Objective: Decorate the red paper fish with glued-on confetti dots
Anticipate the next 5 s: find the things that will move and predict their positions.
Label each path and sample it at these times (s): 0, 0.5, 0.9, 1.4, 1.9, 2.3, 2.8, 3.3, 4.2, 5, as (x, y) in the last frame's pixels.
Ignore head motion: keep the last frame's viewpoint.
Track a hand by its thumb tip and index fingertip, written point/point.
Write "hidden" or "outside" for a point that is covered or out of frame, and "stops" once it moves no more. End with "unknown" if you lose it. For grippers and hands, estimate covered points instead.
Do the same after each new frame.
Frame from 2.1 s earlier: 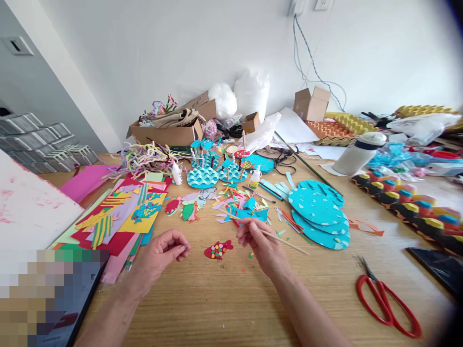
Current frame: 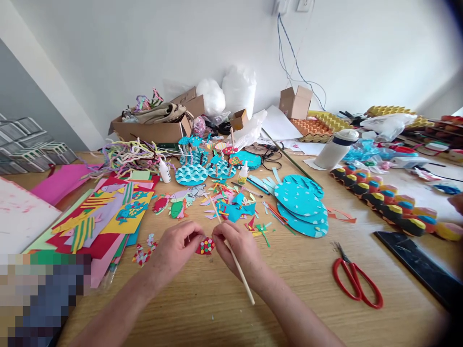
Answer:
thin wooden stick: (231, 251) (259, 232) (263, 225) (264, 226) (265, 228) (264, 227) (265, 228) (264, 219) (222, 219) (219, 219)
left hand: (200, 234)/(203, 241) (187, 239)/(188, 244) (212, 237)/(211, 243) (212, 238)/(212, 243) (213, 238)/(212, 243) (212, 238)/(212, 243) (212, 239)/(213, 240) (195, 244)/(201, 248) (188, 257)/(203, 258) (187, 257)/(203, 256)
right hand: (218, 236)/(213, 243) (240, 218)/(231, 216) (242, 218)/(232, 217) (241, 220)/(232, 218) (242, 221)/(230, 218) (241, 220)/(230, 218) (242, 221)/(230, 219) (239, 223)/(233, 228) (214, 227)/(213, 237) (213, 227)/(212, 236)

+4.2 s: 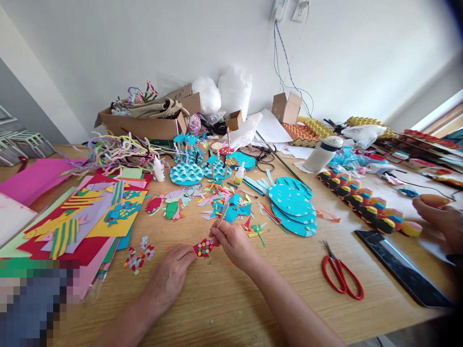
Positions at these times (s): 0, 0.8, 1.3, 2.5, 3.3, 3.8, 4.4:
thin wooden stick: (221, 220) (218, 219) (220, 220) (217, 221) (221, 220) (220, 220) (232, 219)

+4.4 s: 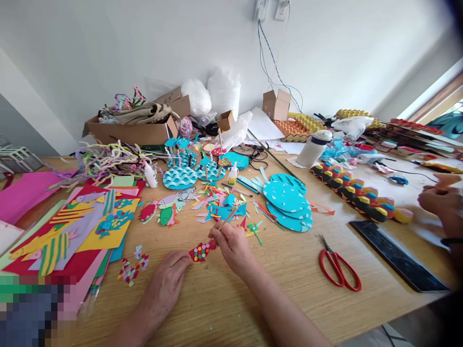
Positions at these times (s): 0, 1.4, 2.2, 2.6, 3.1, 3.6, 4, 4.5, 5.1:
thin wooden stick: (225, 222) (214, 221) (220, 223) (217, 221) (217, 223) (223, 223) (216, 221) stops

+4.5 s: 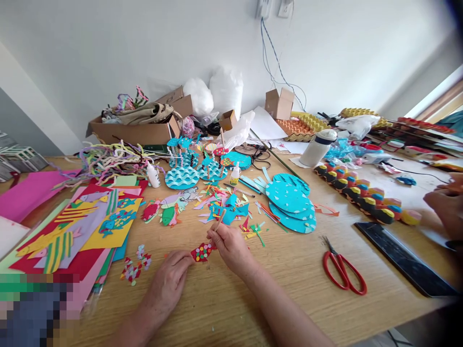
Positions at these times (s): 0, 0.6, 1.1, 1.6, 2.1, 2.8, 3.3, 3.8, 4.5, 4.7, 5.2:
thin wooden stick: (218, 223) (220, 222) (218, 224) (223, 223) (218, 224) (219, 219) (223, 221) stops

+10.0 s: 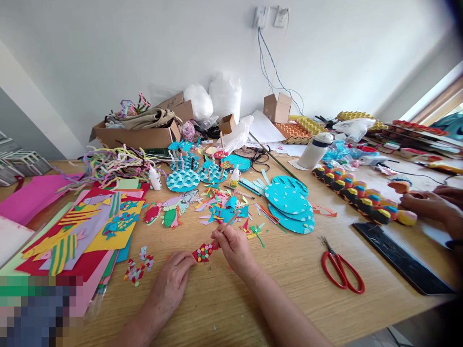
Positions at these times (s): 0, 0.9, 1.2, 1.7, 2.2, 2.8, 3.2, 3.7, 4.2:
thin wooden stick: (226, 226) (322, 272) (286, 275) (226, 224) (209, 224) (209, 228) (209, 230) (213, 223) (210, 216)
red paper fish with dots: (204, 252) (204, 252) (204, 252) (204, 252) (204, 252) (204, 252) (203, 254) (203, 250) (192, 246)
left hand: (187, 266)/(199, 266) (178, 256)/(184, 254) (182, 252)/(185, 248) (187, 265)/(190, 263) (182, 260)/(187, 261) (185, 261)/(198, 248) (188, 260)/(199, 250) (192, 251)/(194, 253) (179, 239)/(185, 241)
right hand: (214, 231)/(214, 241) (266, 241)/(254, 238) (278, 262)/(260, 248) (231, 239)/(225, 238) (219, 241)/(215, 243) (218, 249)/(217, 246) (220, 246)/(217, 247) (221, 245)/(220, 245) (214, 241)/(213, 239)

